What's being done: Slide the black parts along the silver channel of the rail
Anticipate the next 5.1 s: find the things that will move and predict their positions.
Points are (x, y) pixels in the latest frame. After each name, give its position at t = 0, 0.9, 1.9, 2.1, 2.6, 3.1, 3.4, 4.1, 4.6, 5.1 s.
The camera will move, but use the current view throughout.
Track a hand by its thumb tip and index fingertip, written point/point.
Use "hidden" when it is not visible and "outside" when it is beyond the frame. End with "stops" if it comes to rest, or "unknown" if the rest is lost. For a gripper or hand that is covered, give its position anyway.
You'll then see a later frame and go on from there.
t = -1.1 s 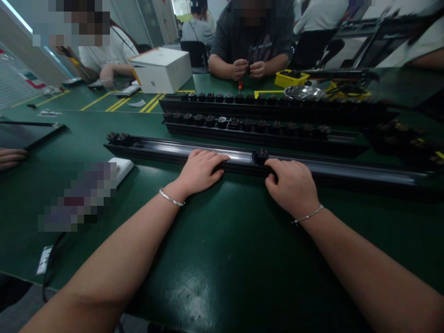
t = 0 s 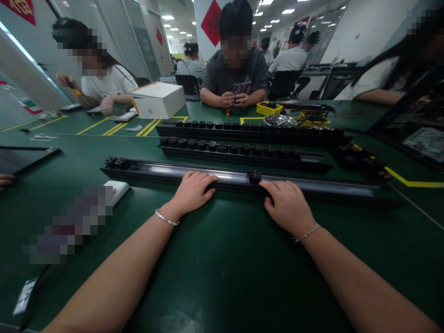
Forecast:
small black plastic part: (255, 177) (258, 178) (262, 178) (262, 178) (264, 178) (266, 178) (267, 177) (271, 179) (274, 178) (277, 179)
right hand: (269, 197)/(260, 185) (272, 196)/(262, 185) (277, 195)/(267, 184) (276, 194)/(266, 184) (277, 192)/(269, 185) (278, 192)/(269, 186) (280, 193)/(271, 187) (284, 192)/(276, 188) (286, 191)/(279, 188) (291, 190)/(282, 187)

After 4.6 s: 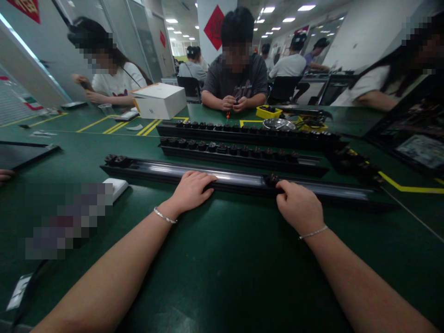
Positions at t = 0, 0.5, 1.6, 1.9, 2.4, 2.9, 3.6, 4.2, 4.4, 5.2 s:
small black plastic part: (272, 179) (275, 180) (280, 182) (279, 180) (285, 182) (289, 181) (294, 183) (301, 182) (302, 183) (312, 183)
left hand: (212, 190)/(217, 180) (212, 189)/(217, 181) (212, 189)/(215, 180) (212, 189)/(214, 180) (212, 189)/(215, 181) (212, 189)/(215, 180) (212, 189)/(215, 180) (212, 189)/(215, 180) (210, 186)/(214, 180) (232, 190)/(229, 174)
right hand: (283, 193)/(277, 190) (288, 191)/(279, 188) (274, 184)/(282, 186) (273, 182)/(278, 172) (279, 183)/(282, 176) (282, 182)/(287, 172) (289, 183)/(293, 171) (294, 183)/(299, 172) (296, 183)/(301, 174) (305, 184)/(312, 174)

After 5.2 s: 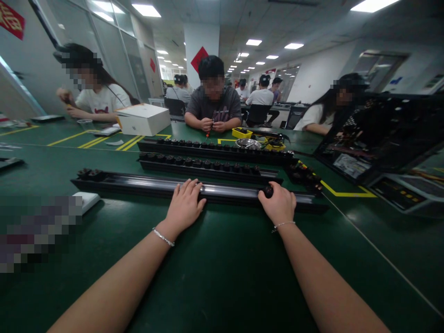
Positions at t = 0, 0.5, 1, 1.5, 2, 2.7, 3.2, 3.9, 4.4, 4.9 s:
small black plastic part: (268, 191) (276, 192) (288, 193) (295, 194) (296, 194) (301, 194) (310, 194) (317, 195) (323, 196) (326, 197)
right hand: (263, 193)/(269, 185) (270, 193)/(274, 184) (281, 194)/(287, 187) (287, 195)/(290, 186) (289, 196)/(292, 186) (293, 196)/(297, 189) (303, 197)/(305, 189) (307, 197)/(311, 190) (312, 198)/(320, 193) (314, 198)/(321, 194)

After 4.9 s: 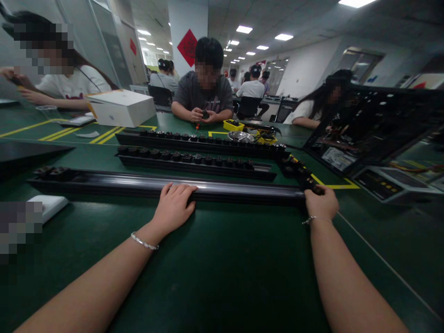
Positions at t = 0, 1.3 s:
small black plastic part: (318, 190) (326, 184)
right hand: (307, 191)/(314, 186) (315, 185)/(321, 182)

